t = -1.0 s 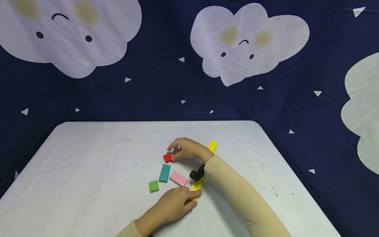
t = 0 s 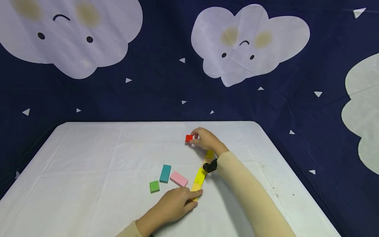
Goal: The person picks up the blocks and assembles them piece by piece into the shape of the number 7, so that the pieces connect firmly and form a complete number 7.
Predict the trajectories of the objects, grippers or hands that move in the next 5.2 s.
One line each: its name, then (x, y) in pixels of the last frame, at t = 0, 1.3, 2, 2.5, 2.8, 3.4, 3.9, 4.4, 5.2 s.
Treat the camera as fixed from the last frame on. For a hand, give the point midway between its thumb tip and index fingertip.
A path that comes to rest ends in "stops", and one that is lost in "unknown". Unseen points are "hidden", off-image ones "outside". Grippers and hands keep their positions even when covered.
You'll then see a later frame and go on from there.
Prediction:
small red block: (189, 139) (214, 139) stops
pink rectangular block: (179, 178) (179, 178) (179, 178) (179, 178) (179, 178) (179, 179) (181, 175) (182, 172) (188, 159)
right hand: (191, 139) (217, 140) (205, 139) (186, 159) (180, 172) (179, 180) (178, 178) (179, 175) (184, 159)

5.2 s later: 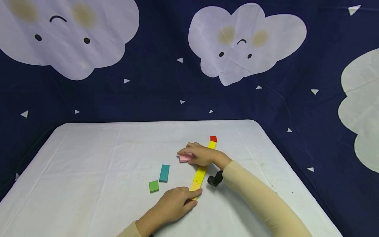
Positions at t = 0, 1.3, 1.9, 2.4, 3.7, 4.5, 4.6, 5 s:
pink rectangular block: (187, 158) (203, 137) stops
teal rectangular block: (165, 173) (165, 173) (165, 173) (165, 173) (164, 174) (175, 155) (178, 151) (187, 142)
right hand: (183, 159) (204, 135) (201, 137) (180, 148) (164, 176) (176, 156) (178, 151) (189, 142)

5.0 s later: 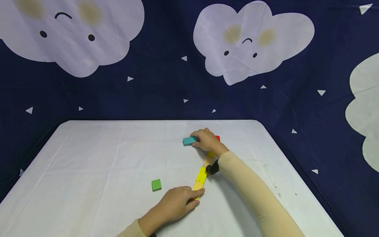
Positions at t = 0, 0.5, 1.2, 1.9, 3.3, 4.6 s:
small green block: (156, 185) (156, 185) (156, 185) (156, 185) (156, 185) (166, 160)
right hand: (192, 141) (196, 137) (196, 138) (184, 139) (156, 184) (168, 161)

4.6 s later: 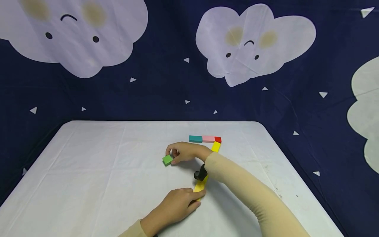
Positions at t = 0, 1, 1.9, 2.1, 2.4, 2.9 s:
small green block: (168, 160) (183, 139) (186, 138) (186, 138) (186, 138) hidden
right hand: (170, 161) (185, 139) (188, 140) (189, 139) (187, 136) (183, 130)

